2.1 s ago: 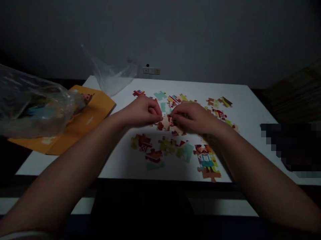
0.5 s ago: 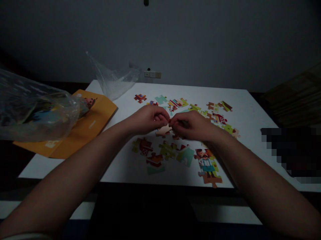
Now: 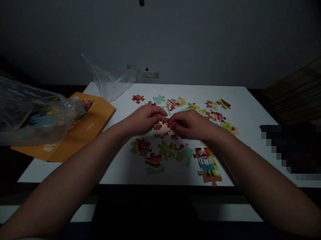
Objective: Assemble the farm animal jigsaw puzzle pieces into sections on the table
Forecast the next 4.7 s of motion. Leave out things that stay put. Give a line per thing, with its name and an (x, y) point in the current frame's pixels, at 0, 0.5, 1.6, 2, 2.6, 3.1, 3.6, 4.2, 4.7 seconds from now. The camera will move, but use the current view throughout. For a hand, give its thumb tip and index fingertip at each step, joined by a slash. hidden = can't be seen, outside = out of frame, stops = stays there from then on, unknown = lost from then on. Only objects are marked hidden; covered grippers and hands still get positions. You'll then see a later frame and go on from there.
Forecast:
left hand: (162, 117)/(167, 118) (161, 130)/(171, 121) (164, 136)/(164, 136) (162, 137)/(162, 136) (159, 126)/(160, 130) (157, 118)/(158, 122) (165, 135)/(166, 121) (167, 134)/(171, 120) (165, 138)/(170, 120)
right hand: (175, 128)/(169, 128) (173, 126)/(169, 126) (173, 126)/(171, 128) (173, 126)/(171, 128) (183, 116)/(177, 118) (191, 112)/(185, 111) (188, 116)/(182, 112) (204, 96)/(195, 97) (205, 129)/(204, 124)

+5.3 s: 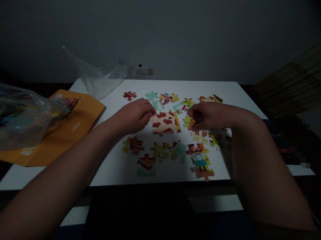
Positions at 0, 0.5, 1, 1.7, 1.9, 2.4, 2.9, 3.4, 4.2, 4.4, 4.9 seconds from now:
left hand: (152, 114)/(156, 117) (152, 114)/(155, 115) (154, 117)/(155, 117) (149, 110)/(151, 107) (156, 117)/(159, 111) (155, 115)/(155, 114) (154, 114)/(153, 113) (154, 116)/(154, 113) (155, 116)/(154, 113) (155, 117)/(154, 113) (161, 117)/(161, 106)

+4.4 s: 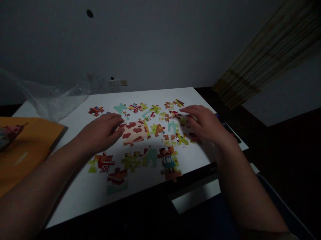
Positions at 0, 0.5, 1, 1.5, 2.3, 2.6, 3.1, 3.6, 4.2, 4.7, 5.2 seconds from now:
lime green puzzle piece with pink and cream edge: (185, 121) (185, 121) (185, 121) (185, 121) (185, 121) (185, 121) (185, 122) (186, 122) (115, 141) (115, 142) (113, 144)
left hand: (125, 129)/(125, 125) (131, 128)/(132, 117) (129, 130)/(129, 121) (128, 128)/(129, 124) (126, 130)/(128, 129) (126, 130)/(128, 128) (120, 128)/(127, 127) (110, 127)/(122, 123) (113, 126)/(121, 126) (111, 138)/(115, 136) (114, 141)/(117, 137)
right hand: (188, 117)/(178, 113) (197, 141)/(191, 125) (201, 146)/(196, 133) (199, 145)/(196, 136) (199, 146)/(196, 136) (199, 146)/(196, 136) (184, 126)/(182, 121) (184, 127)/(186, 117) (118, 140)/(112, 136) (125, 148)/(121, 146) (125, 148)/(111, 139)

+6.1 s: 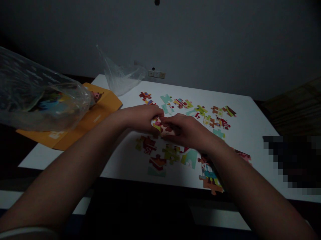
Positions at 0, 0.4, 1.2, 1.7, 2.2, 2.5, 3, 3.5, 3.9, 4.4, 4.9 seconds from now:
left hand: (156, 133)/(161, 123) (160, 130)/(162, 123) (161, 122)/(160, 123) (162, 125)/(160, 122) (163, 119)/(160, 122) (163, 119)/(159, 121) (162, 118)/(160, 120) (164, 125)/(163, 120) (162, 120)/(163, 119) (163, 119)/(164, 120) (167, 129)/(168, 126)
right hand: (166, 136)/(160, 127) (165, 137)/(161, 130) (195, 104)/(189, 106) (229, 80)/(226, 101) (257, 78)/(247, 102) (300, 67)/(278, 97) (215, 91)/(226, 107) (202, 102)/(210, 112) (199, 103)/(206, 113) (183, 135)/(196, 133) (181, 158)/(180, 149)

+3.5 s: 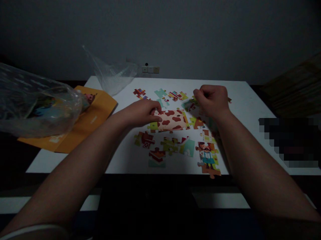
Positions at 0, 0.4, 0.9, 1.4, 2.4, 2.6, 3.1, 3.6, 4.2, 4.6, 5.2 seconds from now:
lime green patterned puzzle piece: (170, 145) (170, 145) (170, 145) (170, 144) (174, 120) (172, 114) (165, 110) (159, 108) (155, 112) stops
left hand: (160, 119)/(159, 114) (158, 114)/(159, 114) (159, 113)/(160, 114) (163, 123)/(165, 120) (154, 112)/(158, 107) (156, 119)/(161, 107) (165, 108)/(168, 102) (154, 107)/(153, 106) (152, 109)/(152, 109) (151, 111)/(152, 109) (154, 106)/(156, 106)
right hand: (194, 92)/(203, 102) (192, 94)/(199, 103) (178, 126)/(191, 124) (179, 149)/(177, 140) (174, 119)/(173, 114) (170, 108)/(169, 103) (166, 105)/(166, 99) (164, 111)/(159, 104) (163, 115)/(156, 116) (161, 118)/(156, 118) (190, 100)/(181, 101)

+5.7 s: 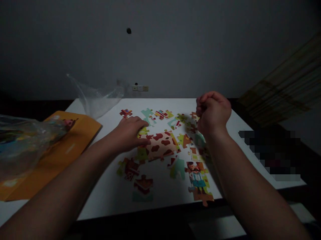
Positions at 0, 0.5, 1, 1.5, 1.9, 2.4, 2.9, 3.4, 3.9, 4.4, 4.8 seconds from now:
left hand: (149, 141)/(148, 127) (147, 140)/(149, 130) (146, 131)/(148, 130) (144, 127)/(147, 129) (142, 128)/(146, 129) (149, 140)/(149, 129) (147, 132)/(148, 129) stops
right hand: (201, 100)/(203, 103) (216, 90)/(221, 100) (232, 90)/(235, 100) unknown

